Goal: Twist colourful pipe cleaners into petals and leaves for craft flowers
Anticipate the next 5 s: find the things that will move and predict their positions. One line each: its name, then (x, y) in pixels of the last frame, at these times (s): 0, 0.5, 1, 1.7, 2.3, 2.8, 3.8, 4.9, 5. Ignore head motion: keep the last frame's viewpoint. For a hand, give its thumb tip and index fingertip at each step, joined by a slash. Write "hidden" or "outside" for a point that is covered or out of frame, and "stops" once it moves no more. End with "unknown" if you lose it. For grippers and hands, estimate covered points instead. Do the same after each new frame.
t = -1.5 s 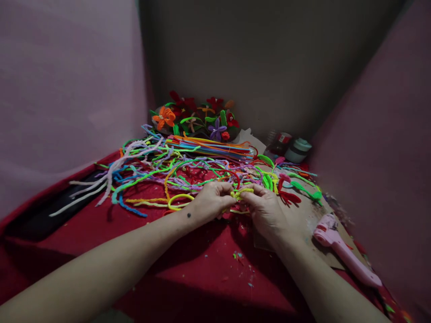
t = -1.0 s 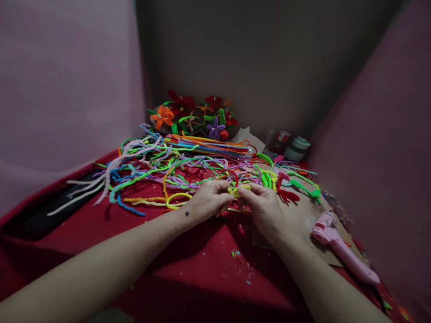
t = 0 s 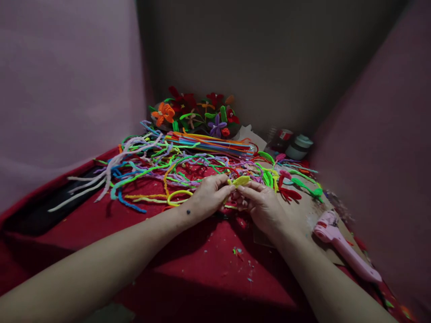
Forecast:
bright yellow pipe cleaner petal: (240, 181) (245, 186) (245, 186) (241, 183) (245, 184) (245, 185) (248, 186) (245, 188) (245, 190)
left hand: (235, 188)/(232, 195) (233, 193)/(233, 200) (235, 191)/(231, 199) (238, 189)/(232, 197) (237, 192)/(238, 187) (238, 189)/(237, 191) (236, 199)/(233, 201) (233, 195)/(228, 204) (233, 195)/(228, 205)
right hand: (240, 188)/(239, 188) (241, 193)/(242, 191) (241, 196)/(241, 194) (244, 183)/(241, 188) (240, 189)/(239, 192) (242, 188)/(241, 191) (240, 192)/(245, 199) (237, 190)/(240, 197) (237, 189)/(239, 196)

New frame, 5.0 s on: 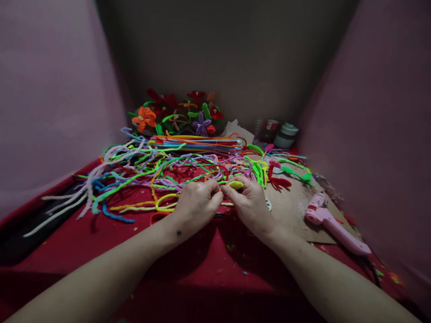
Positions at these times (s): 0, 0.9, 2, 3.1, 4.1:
bright yellow pipe cleaner petal: (235, 185) (224, 175) (268, 163) stops
pale yellow pipe cleaner: (226, 204) (226, 204) (226, 204) (210, 177) (236, 138)
left hand: (221, 192)/(217, 203) (222, 185)/(213, 193) (246, 145)/(244, 145) (179, 195)/(177, 200) (251, 152)/(252, 154)
right hand: (224, 186)/(226, 192) (240, 170)/(230, 178) (224, 190)/(233, 205) (233, 182)/(229, 184) (219, 205)/(210, 204)

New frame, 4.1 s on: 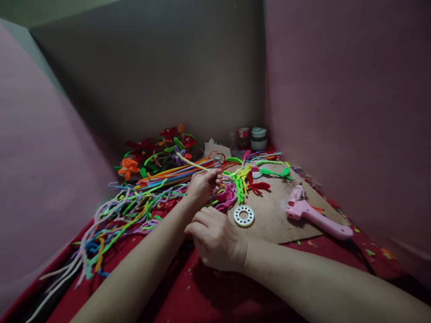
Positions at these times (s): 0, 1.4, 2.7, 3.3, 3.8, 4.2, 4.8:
pale yellow pipe cleaner: (197, 166) (194, 214) (180, 206) (181, 205) (181, 209) (188, 216) (191, 214)
left hand: (218, 171)/(221, 172) (194, 206)/(199, 208) (190, 205)/(195, 200) (195, 207)/(197, 212) (190, 203)/(189, 214) (196, 206)/(195, 216) (196, 206)/(193, 221)
right hand: (193, 236)/(187, 237) (200, 200)/(199, 202) (196, 217)/(193, 217) (194, 219)/(202, 217) (193, 224)/(198, 224) (194, 222)/(194, 226) (197, 218)/(198, 220)

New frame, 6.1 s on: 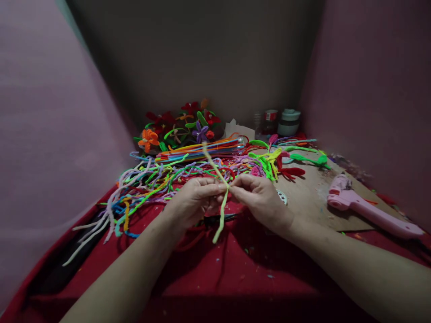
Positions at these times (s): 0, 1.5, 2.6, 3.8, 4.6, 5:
left hand: (227, 190)/(223, 195) (226, 188)/(220, 196) (227, 189)/(224, 194) (231, 198)/(227, 204) (229, 188)/(230, 196) (229, 202)/(228, 208)
right hand: (233, 190)/(234, 199) (232, 186)/(224, 178) (226, 191)/(231, 200) (227, 189)/(236, 194) (232, 183)/(238, 190) (233, 184)/(237, 190)

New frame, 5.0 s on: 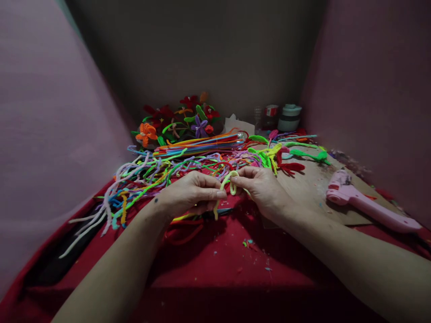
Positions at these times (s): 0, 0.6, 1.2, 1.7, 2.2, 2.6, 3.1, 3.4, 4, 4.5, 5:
pale yellow pipe cleaner: (230, 181) (228, 182) (229, 183) (230, 183) (233, 178) (233, 178) (230, 174) (222, 169) (223, 168) (222, 175) (223, 177)
left hand: (226, 196)/(225, 202) (232, 186)/(223, 189) (235, 192)/(229, 194) (234, 188)/(224, 188) (243, 195)/(235, 187) (232, 182)/(232, 189) (228, 181)/(228, 188) (222, 176)/(220, 183) (230, 178)/(228, 180) (228, 183)/(227, 182) (223, 185)/(227, 186)
right hand: (231, 178)/(234, 184) (229, 181)/(235, 189) (227, 181)/(236, 191) (227, 182)/(235, 189) (231, 175)/(235, 179) (232, 174)/(236, 178) (230, 174)/(231, 181) (225, 183)/(235, 194) (228, 174)/(232, 177) (233, 183)/(232, 194) (230, 179)/(228, 188)

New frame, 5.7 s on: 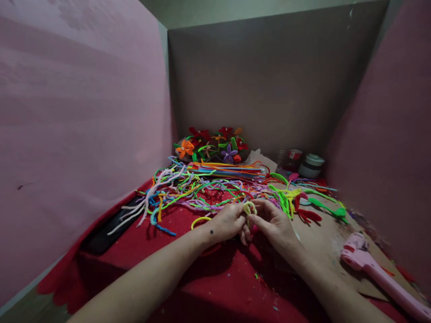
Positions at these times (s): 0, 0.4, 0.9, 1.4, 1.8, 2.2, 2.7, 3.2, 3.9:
pale yellow pipe cleaner: (249, 210) (256, 213) (257, 214) (256, 215) (257, 213) (259, 211) (260, 215) (260, 216) (253, 209)
left hand: (251, 220)/(253, 223) (255, 219)/(252, 222) (256, 218)/(253, 219) (250, 221)/(247, 219) (248, 215)/(245, 216) (259, 221)/(256, 219) (261, 225)/(253, 229) (261, 228)/(253, 232) (251, 209)/(247, 212)
right hand: (250, 215)/(248, 209) (255, 209)/(256, 212) (257, 210)/(259, 212) (257, 210)/(259, 213) (260, 208)/(262, 210) (257, 210)/(259, 213) (261, 205)/(262, 213) (261, 205)/(265, 216) (254, 210)/(253, 215)

